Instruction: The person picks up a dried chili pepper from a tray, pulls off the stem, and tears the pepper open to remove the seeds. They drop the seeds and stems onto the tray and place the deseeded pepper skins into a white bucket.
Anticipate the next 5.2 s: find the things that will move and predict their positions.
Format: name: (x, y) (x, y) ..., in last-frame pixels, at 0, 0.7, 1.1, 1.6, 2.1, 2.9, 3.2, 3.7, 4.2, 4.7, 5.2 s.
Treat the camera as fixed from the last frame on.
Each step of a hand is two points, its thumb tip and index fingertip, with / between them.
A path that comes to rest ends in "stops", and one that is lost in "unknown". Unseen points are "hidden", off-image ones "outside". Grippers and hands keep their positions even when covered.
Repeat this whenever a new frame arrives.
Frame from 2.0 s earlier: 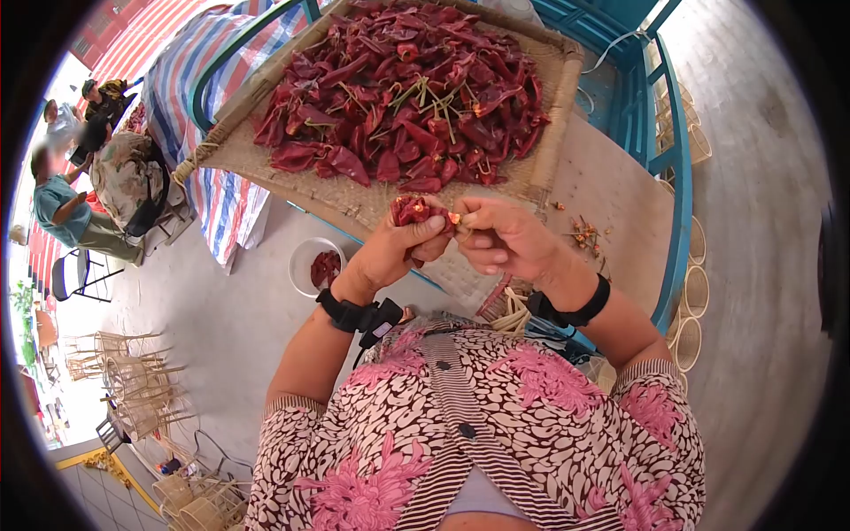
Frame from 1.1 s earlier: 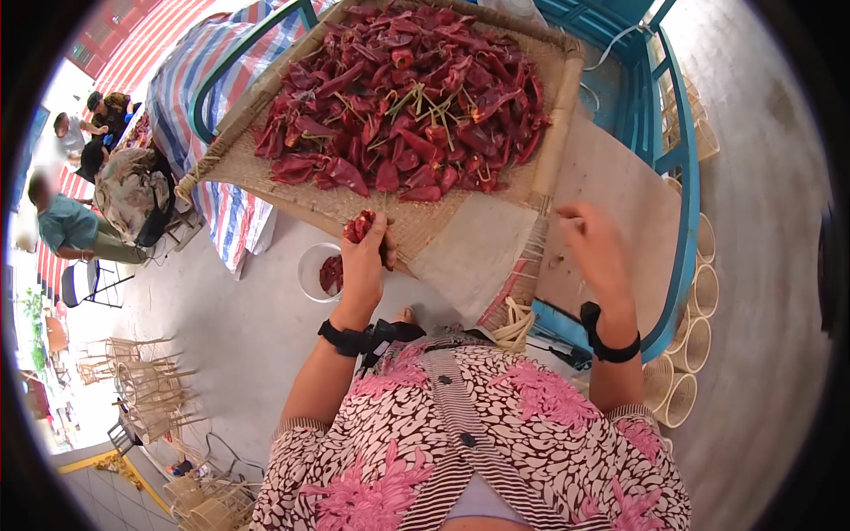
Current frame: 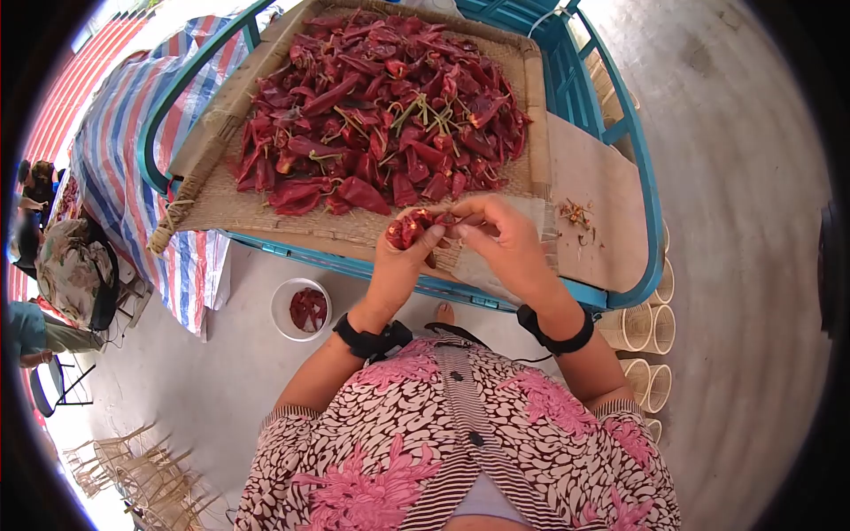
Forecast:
bunch of dried red chili peppers: (409, 230) (430, 239) (420, 233) (432, 213) (429, 226) (332, 232) (344, 235) (427, 229) (458, 260) (409, 225) (355, 239)
small dried red chili pepper: hidden hidden hidden (441, 187) (441, 187) (441, 187) (441, 187) (443, 218) (461, 257) (441, 239) hidden
left hand: (441, 227)/(444, 210) (442, 235)/(441, 224) (446, 238)/(444, 231) (460, 220)/(459, 218) (455, 223)/(451, 214) (355, 215)/(357, 220) (381, 224)/(366, 219) (432, 233)/(441, 194) (439, 253)/(452, 237) (451, 242)/(439, 230) (374, 226)/(378, 227)
right hand: (462, 232)/(460, 211) (461, 236)/(466, 223) (465, 240)/(464, 235) (482, 214)/(476, 206) (466, 220)/(466, 213) (564, 193)/(562, 187) (416, 221)/(430, 216) (459, 223)/(461, 230) (462, 249)/(471, 245) (473, 229)/(475, 241) (571, 203)/(570, 196)

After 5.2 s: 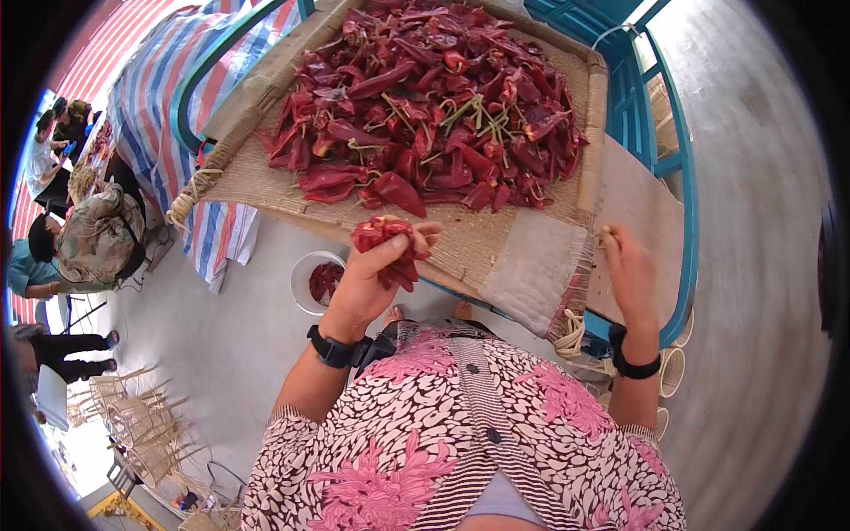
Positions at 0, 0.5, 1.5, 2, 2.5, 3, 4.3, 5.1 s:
bunch of dried red chili peppers: (384, 244) (350, 247) (411, 231) (435, 260) (433, 267) (426, 273) (415, 283) (259, 366)
broad dried red chili pepper: (400, 194) (400, 194) (456, 206) (480, 214) (474, 232) (473, 248) (458, 282) hidden
left hand: (405, 235)/(409, 235) (375, 236)/(381, 237) (449, 231)/(436, 194) (467, 260)/(457, 241) (466, 261)/(454, 251) (465, 276)/(465, 267) (443, 302)/(442, 285) (260, 356)/(260, 355)
right hand: (608, 239)/(609, 232) (429, 220)/(421, 190) (456, 227)/(446, 197) (475, 243)/(472, 212) (471, 256)/(466, 253) (478, 248)/(477, 247) (526, 223)/(519, 225) (632, 228)/(637, 209)

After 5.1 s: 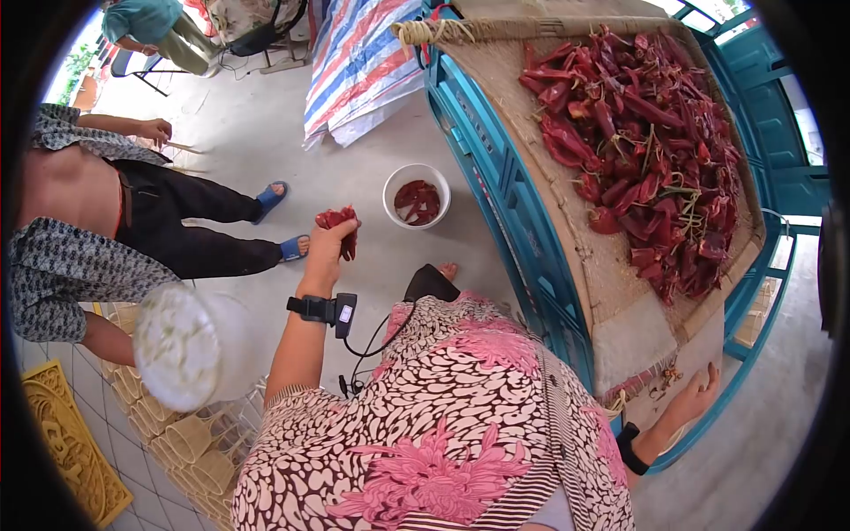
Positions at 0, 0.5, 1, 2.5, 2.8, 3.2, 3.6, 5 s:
bunch of dried red chili peppers: (339, 226) (395, 200) (458, 198) hidden hidden hidden hidden hidden
slender dried red chili pepper: (644, 256) (644, 256) (644, 256) (617, 287) (607, 311) (619, 306) (618, 307) (601, 253)
left hand: (352, 219)/(350, 217) (401, 204)/(387, 208) (498, 228)/(501, 213) (615, 304)/(652, 276) (611, 323)/(627, 311) (632, 325)/(637, 312) (630, 321)/(630, 320) (637, 283)/(631, 283)
right hand: (702, 374)/(714, 364) (710, 382)/(720, 371) (641, 350)/(648, 334) (644, 312)/(647, 309) (632, 333)/(634, 330) (650, 323)/(640, 334) (662, 329)/(652, 345) (653, 284)/(656, 260)

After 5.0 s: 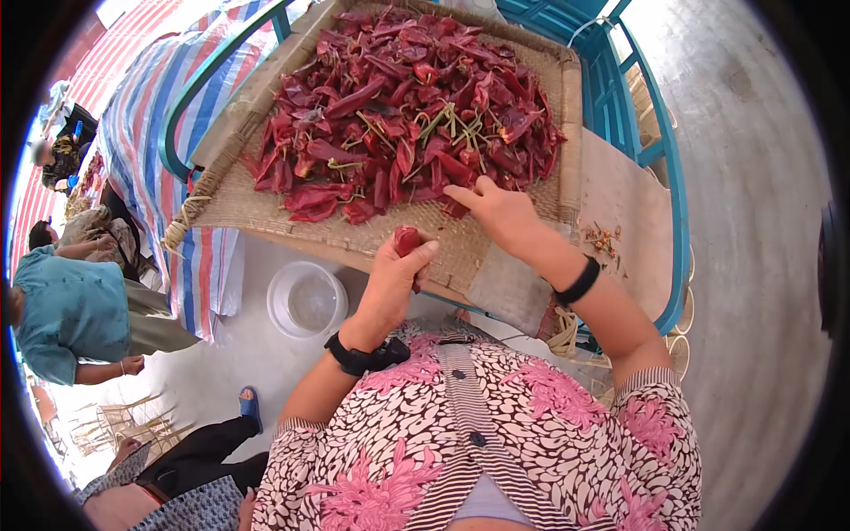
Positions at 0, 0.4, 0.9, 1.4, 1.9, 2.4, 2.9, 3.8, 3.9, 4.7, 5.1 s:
slender dried red chili pepper: (406, 242) (408, 234) (407, 224) (407, 212) (420, 222) (436, 235) (436, 240) (366, 230) hidden hidden hidden
wide glossy red chili pepper: (456, 204) (453, 214) (439, 212) (449, 206) (450, 228) (459, 242) (462, 259) (383, 231) (396, 230) (437, 256) (441, 254)
round wrinkled red chili pepper: hidden hidden hidden (445, 257) (445, 257) (445, 257) (445, 257) (445, 257) (445, 257) (485, 263) (483, 267)
left hand: (432, 242)/(431, 245) (435, 227)/(436, 211) (430, 216)/(435, 209) (426, 210)/(417, 189) (448, 232)/(452, 208) (465, 242)/(466, 231) (465, 258)/(467, 246) (399, 237)/(385, 218) (409, 241)/(398, 218) (447, 259)/(446, 239) (453, 260)/(449, 244)
right hand: (478, 212)/(461, 194) (462, 210)/(457, 205) (454, 228)/(457, 218) (475, 212)/(478, 209) (473, 227)/(478, 224) (480, 228)/(478, 239) (488, 239)/(493, 257) (611, 243)/(606, 239) (616, 247)/(610, 243) (466, 264)/(469, 246) (463, 263)/(466, 249)

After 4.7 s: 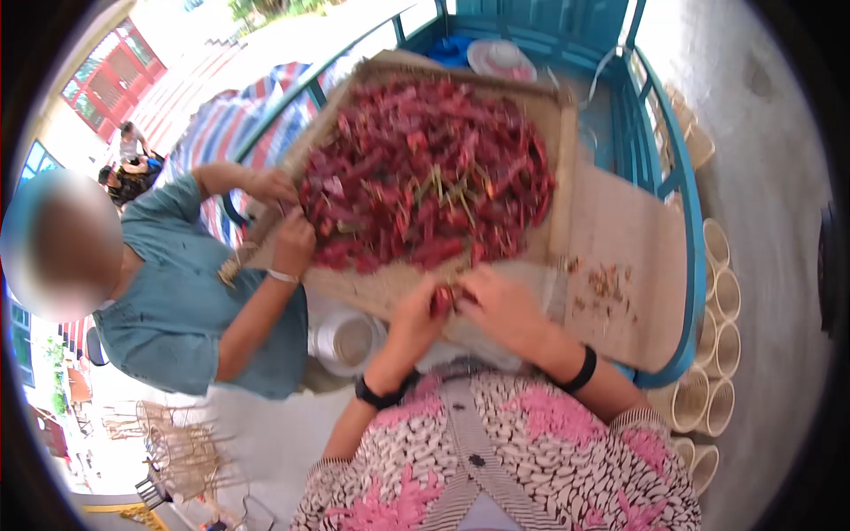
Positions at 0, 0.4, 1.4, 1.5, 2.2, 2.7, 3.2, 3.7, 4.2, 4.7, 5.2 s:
wide glossy red chili pepper: (440, 301) (436, 300) (429, 300) (432, 300) (400, 313) (400, 298) (399, 287) (393, 277) (319, 331) (325, 352) (338, 328)
round wrinkled red chili pepper: (462, 296) (458, 298) (451, 291) (456, 291) (402, 312) (411, 298) (405, 299) (400, 277) (327, 331) (328, 350) hidden
left hand: (449, 303)/(445, 285) (451, 302)/(446, 289) (459, 305)/(450, 287) (461, 301)/(455, 280) (432, 313)/(432, 300) (438, 300)/(436, 297) (422, 298)/(432, 295) (419, 289)/(427, 283) (339, 338)/(345, 326) (324, 346)/(328, 344) (397, 362)/(401, 358)
right hand: (462, 305)/(464, 289) (460, 304)/(463, 292) (470, 289)/(473, 282) (477, 291)/(481, 286) (451, 309)/(461, 305) (451, 297)/(462, 302) (457, 296)/(464, 310) (501, 265)/(494, 276) (604, 269)/(613, 252) (583, 255)/(589, 237) (505, 263)/(495, 249)

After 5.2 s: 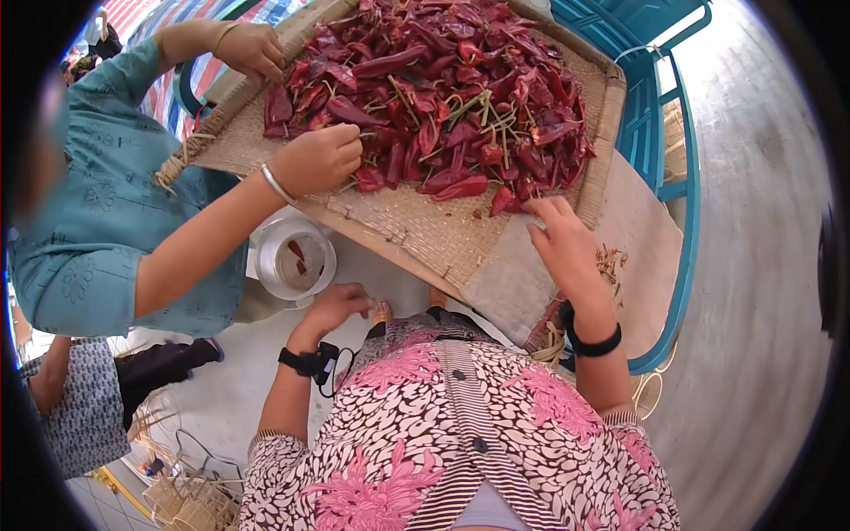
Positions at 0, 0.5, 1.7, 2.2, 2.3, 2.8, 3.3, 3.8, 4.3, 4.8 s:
small bright red chili pepper: (501, 200) (503, 198) (462, 222) (466, 234) (466, 236) (448, 233) (450, 246) (453, 243) (464, 251) (474, 240)
left hand: (369, 307)/(372, 301) (438, 278)/(444, 266) (448, 222)/(455, 208) (466, 240)/(464, 220) (468, 243)/(468, 223) (439, 230)/(446, 233) (445, 237)/(448, 245) (455, 236)/(450, 249) (453, 234)/(458, 246) (459, 231)/(462, 243)
right hand: (539, 227)/(532, 207) (509, 208)/(498, 197) (483, 231)/(484, 220) (484, 240)/(486, 234) (484, 242)/(484, 236) (478, 247)/(476, 236) (465, 255)/(463, 246) (464, 252)/(468, 246) (478, 248)/(471, 248) (485, 233)/(475, 234)

